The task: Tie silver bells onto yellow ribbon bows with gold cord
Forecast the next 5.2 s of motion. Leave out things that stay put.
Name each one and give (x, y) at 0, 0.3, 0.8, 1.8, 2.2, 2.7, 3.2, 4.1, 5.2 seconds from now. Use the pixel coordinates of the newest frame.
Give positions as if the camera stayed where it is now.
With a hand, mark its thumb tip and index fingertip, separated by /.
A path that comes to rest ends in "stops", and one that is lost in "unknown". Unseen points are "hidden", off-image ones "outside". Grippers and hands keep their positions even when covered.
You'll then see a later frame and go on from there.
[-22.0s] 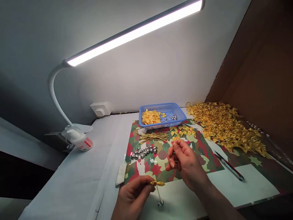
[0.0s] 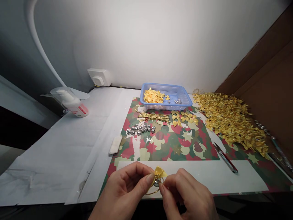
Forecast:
yellow ribbon bow: (158, 174) (159, 174) (159, 174) (160, 179) (159, 182) (161, 182) (159, 181) stops
silver bell: (157, 182) (156, 182) (156, 182) (157, 190) (156, 192) (157, 193) (156, 192) (158, 193) (160, 191)
gold cord: (152, 193) (152, 192) (153, 190) (151, 195) (151, 199) (154, 209) (148, 195) (150, 195) (152, 194)
left hand: (159, 172)/(156, 182) (157, 172)/(158, 181) (159, 173)/(158, 182) (163, 179)/(157, 189) (161, 181)/(157, 190) (160, 184)/(159, 191) (159, 184)/(156, 190) (161, 183)/(159, 189) (162, 184)/(157, 186)
right hand: (167, 183)/(166, 196) (167, 182)/(166, 195) (166, 181)/(166, 193) (164, 185)/(168, 196) (162, 192)/(168, 189) (158, 192)/(168, 184) (168, 182)/(163, 191) (165, 181)/(164, 190) (164, 179)/(167, 191)

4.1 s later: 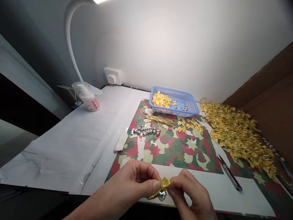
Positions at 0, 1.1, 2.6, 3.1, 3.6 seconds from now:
yellow ribbon bow: (164, 184) (165, 183) (158, 156) (155, 152) (164, 165)
silver bell: (162, 196) (163, 194) (157, 161) (154, 157) (160, 171)
gold cord: (153, 196) (155, 195) (156, 171) (156, 168) (161, 179)
left hand: (166, 185)/(163, 191) (167, 187)/(161, 188) (152, 158)/(156, 164) (150, 155)/(152, 159) (154, 170)/(162, 167)
right hand: (168, 184)/(166, 194) (168, 183)/(169, 195) (177, 180)/(172, 191) unknown

